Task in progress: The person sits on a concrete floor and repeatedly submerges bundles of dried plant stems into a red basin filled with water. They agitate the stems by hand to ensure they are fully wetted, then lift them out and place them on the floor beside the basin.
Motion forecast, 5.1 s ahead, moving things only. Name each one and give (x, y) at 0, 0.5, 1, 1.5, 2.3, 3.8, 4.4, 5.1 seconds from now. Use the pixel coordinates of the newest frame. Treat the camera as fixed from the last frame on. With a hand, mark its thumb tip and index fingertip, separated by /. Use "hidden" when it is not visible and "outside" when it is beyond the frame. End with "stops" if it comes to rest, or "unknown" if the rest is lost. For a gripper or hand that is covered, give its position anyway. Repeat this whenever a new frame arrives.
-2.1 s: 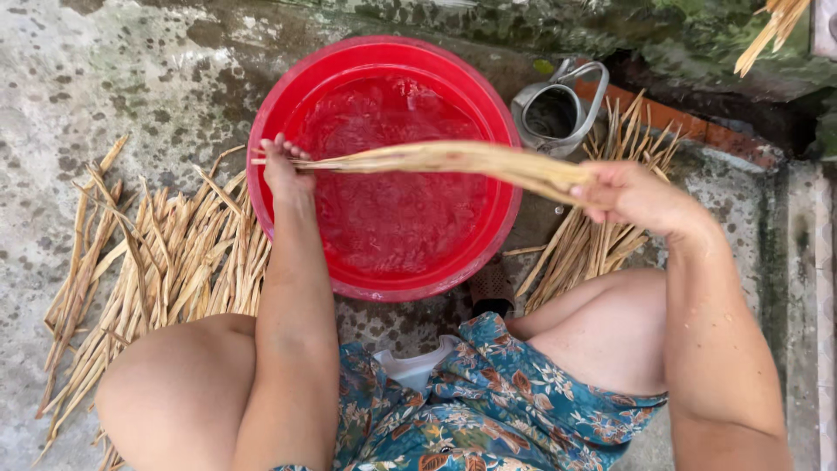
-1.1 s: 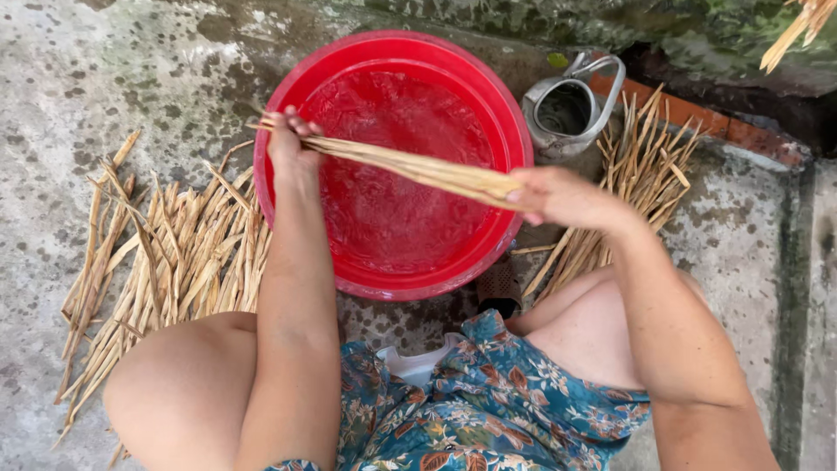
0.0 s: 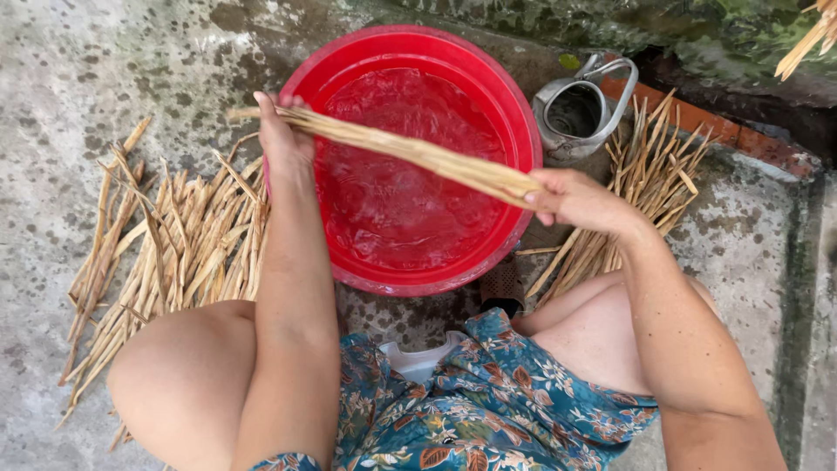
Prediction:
bundle of dried plant stems: (405, 149) (425, 106) (408, 162) (421, 156) (433, 154) (414, 129) (396, 162) (418, 160)
left hand: (239, 80)/(272, 79) (441, 111)/(456, 109) (283, 87)/(303, 81) (259, 81)/(287, 82) (215, 91)/(259, 83) (315, 119)/(315, 129) (337, 187)/(349, 204) (344, 100)/(362, 101)
right hand: (528, 192)/(522, 200) (457, 185)/(458, 187) (525, 210)/(519, 218) (562, 192)/(564, 204) (605, 186)/(598, 191) (517, 173)/(514, 171) (446, 209)/(452, 211) (534, 215)/(533, 224)

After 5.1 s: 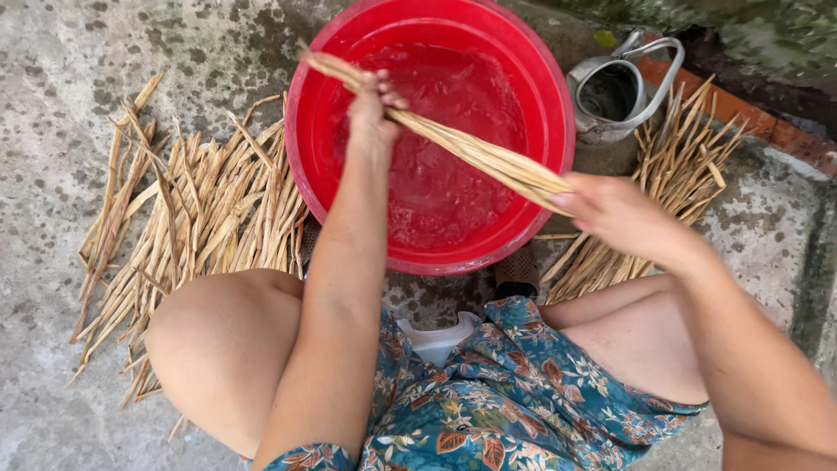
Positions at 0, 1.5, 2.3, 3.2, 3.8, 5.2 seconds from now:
bundle of dried plant stems: (438, 135) (427, 101) (468, 95) (452, 73) (460, 69) (438, 102)
left hand: (363, 66)/(383, 69) (463, 153)/(472, 169) (497, 87)/(517, 86) (474, 69)/(485, 34) (476, 61)/(497, 51) (398, 167)/(391, 165)
right hand: (557, 200)/(554, 208) (444, 183)/(439, 187) (517, 170)/(510, 165) (513, 128)/(498, 134) (489, 142)/(484, 161) (431, 204)/(430, 194)

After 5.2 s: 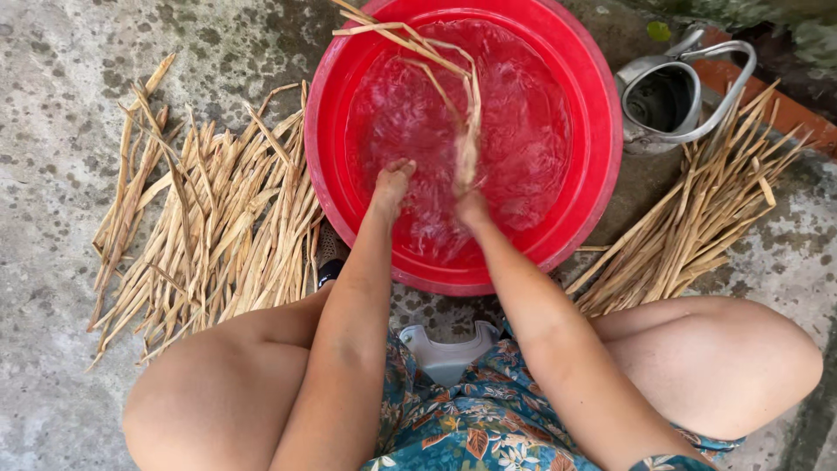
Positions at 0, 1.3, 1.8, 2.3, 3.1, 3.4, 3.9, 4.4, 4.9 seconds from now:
bundle of dried plant stems: (464, 89) outside (643, 229) hidden hidden hidden hidden hidden hidden
bundle of dried plant stems: hidden hidden hidden hidden hidden hidden (257, 112) (321, 63) (404, 103)
left hand: (417, 156)/(410, 153) (408, 75)/(417, 78) (373, 92)/(380, 90) (338, 69)/(345, 61) (326, 219)/(273, 190) (312, 219)/(287, 212) (271, 149)/(260, 156) (388, 88)/(385, 80) (397, 155)/(372, 152)
right hand: (449, 197)/(449, 186) outside (600, 288)/(596, 302) (720, 232)/(720, 226) (595, 164)/(587, 136) (598, 177)/(588, 149) (597, 171)/(590, 144) (600, 178)/(596, 148) (577, 178)/(574, 166)

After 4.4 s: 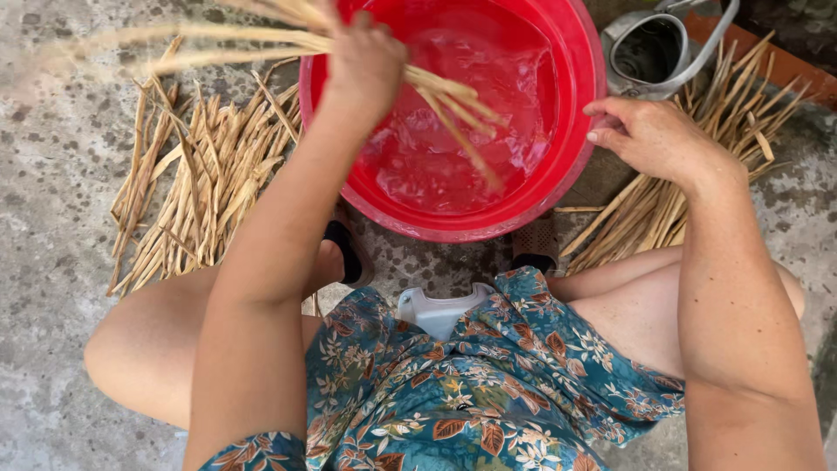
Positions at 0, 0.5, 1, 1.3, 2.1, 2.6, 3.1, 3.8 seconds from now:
bundle of dried plant stems: (320, 42) (403, 84) (402, 84) (439, 104) (445, 89) (444, 94) (449, 57) (413, 104)
left hand: (385, 62)/(382, 55) (398, 135)/(374, 134) (441, 135)/(436, 130) (465, 166)/(461, 163) (424, 163)/(423, 164) (444, 126)/(456, 129) (352, 33)/(374, 50) (335, 27)/(350, 29)
right hand: (593, 138)/(590, 110) (574, 146)/(571, 137) (424, 157)/(425, 150) (448, 184)/(449, 191) (512, 161)/(510, 161) (464, 188)/(474, 193) (563, 140)/(559, 144) (514, 172)/(513, 172)

